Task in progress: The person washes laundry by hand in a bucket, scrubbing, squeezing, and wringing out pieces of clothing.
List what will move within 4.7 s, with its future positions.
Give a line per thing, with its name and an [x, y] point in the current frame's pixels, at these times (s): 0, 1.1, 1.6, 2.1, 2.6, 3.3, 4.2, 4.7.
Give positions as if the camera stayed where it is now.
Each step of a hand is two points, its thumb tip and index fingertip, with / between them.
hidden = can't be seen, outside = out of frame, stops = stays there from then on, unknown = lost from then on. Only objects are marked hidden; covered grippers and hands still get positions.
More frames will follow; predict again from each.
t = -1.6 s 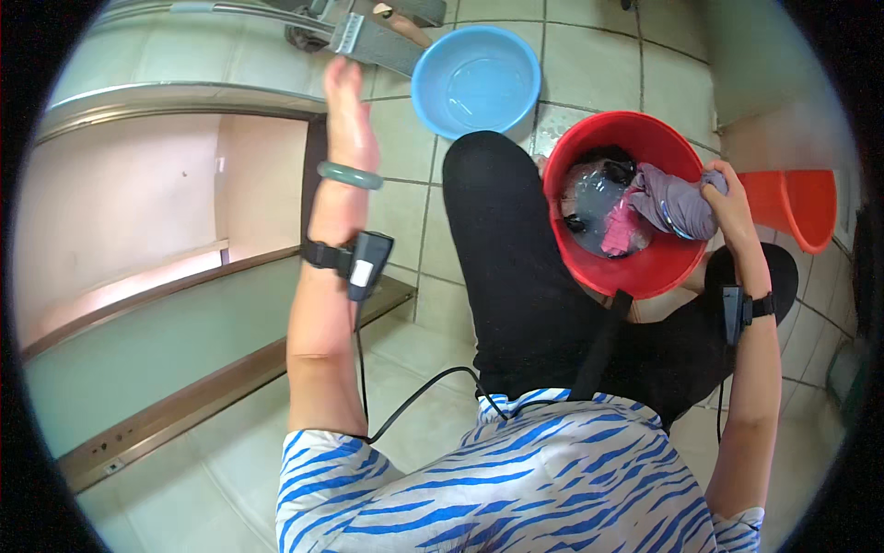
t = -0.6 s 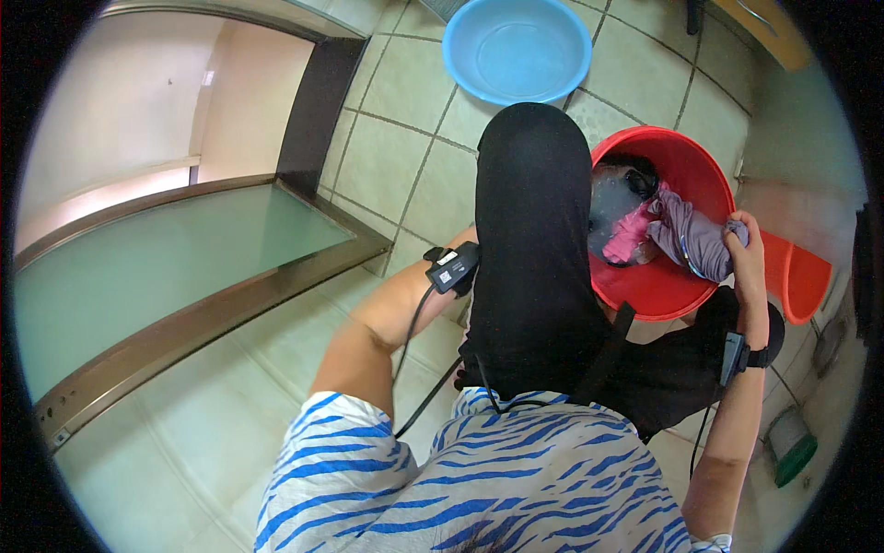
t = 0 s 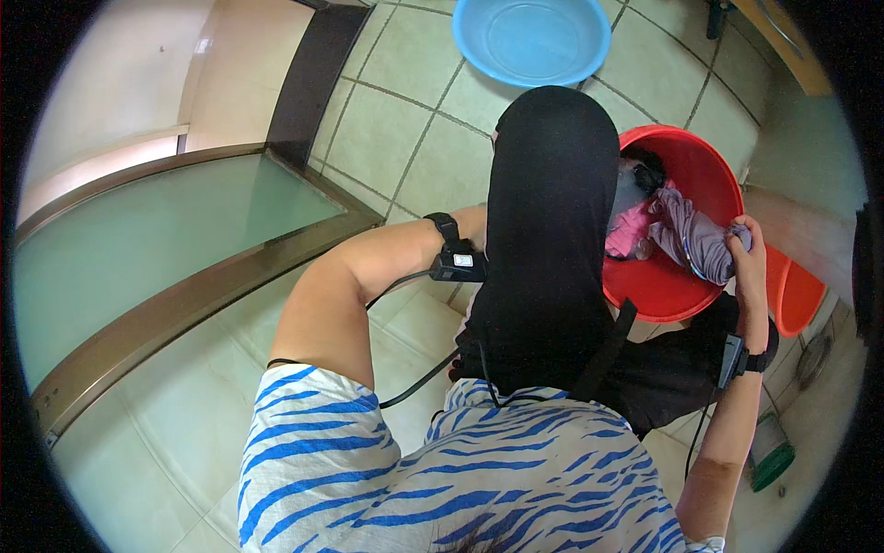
gray-purple garment: [695, 236] [712, 244] [793, 318] [829, 367] [842, 333] [809, 293] hidden hidden
left hand: [510, 245]/[514, 239] outside [696, 114]/[690, 112] [701, 120]/[696, 117] [696, 138]/[694, 128] [712, 124]/[711, 120] [679, 74]/[682, 74] [703, 86]/[706, 86]
right hand: [731, 234]/[734, 216] [744, 239]/[750, 222] [847, 324]/[855, 308] unknown

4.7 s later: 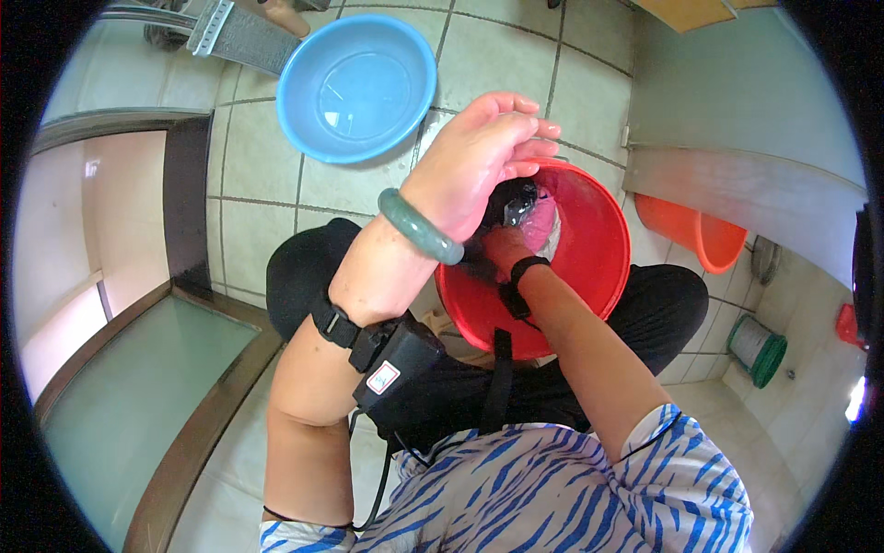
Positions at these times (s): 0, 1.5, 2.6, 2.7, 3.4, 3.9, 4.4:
beige underwear: hidden [555, 227] [540, 245] [542, 245] [533, 238] [521, 239] [531, 228]
left hand: [522, 116]/[530, 108] [511, 160]/[510, 153] [536, 206]/[553, 212] [535, 207]/[553, 212] [513, 191]/[545, 203] [510, 198]/[520, 204] [508, 190]/[523, 184]
right hand: [486, 237]/[484, 234] [586, 223]/[571, 212] [557, 215]/[563, 206] [559, 214]/[566, 203] [521, 272]/[528, 251] [507, 265]/[514, 249] [548, 292]/[550, 270]

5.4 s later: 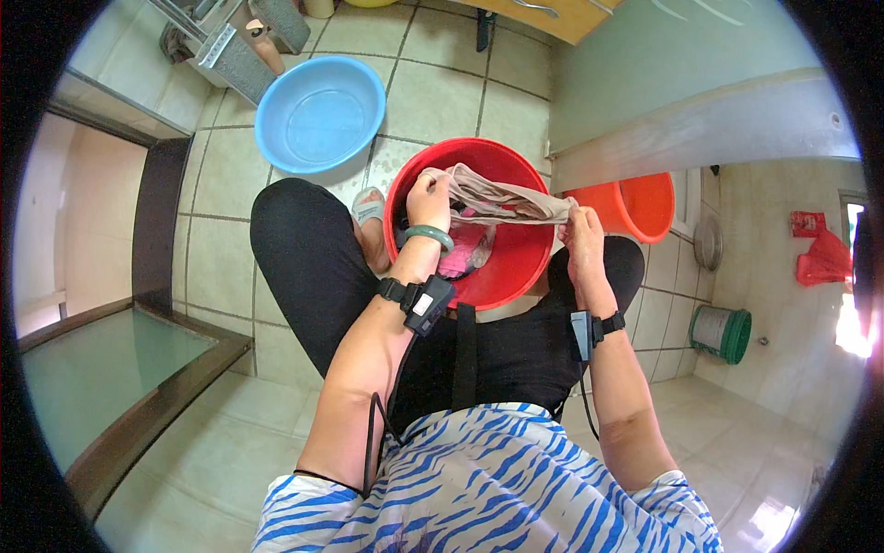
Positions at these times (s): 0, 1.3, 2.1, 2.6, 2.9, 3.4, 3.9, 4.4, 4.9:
beige underwear: [503, 202] [479, 214] [496, 213] [488, 211] [503, 216] [509, 217] [505, 216] [508, 203] [514, 191]
left hand: [437, 175]/[444, 177] [468, 167]/[488, 167] [462, 185]/[454, 182] [473, 178]/[467, 175] [492, 191]/[491, 186] [508, 198]/[496, 191] [500, 189]/[499, 191] [476, 185]/[473, 170] [467, 176]/[459, 154]
right hand: [574, 205]/[568, 212] [482, 243]/[478, 224] [526, 203]/[514, 205] [521, 205]/[514, 204] [540, 196]/[530, 188] [542, 194]/[530, 194] [521, 202]/[517, 197] [542, 176]/[529, 185] [571, 164]/[544, 160]

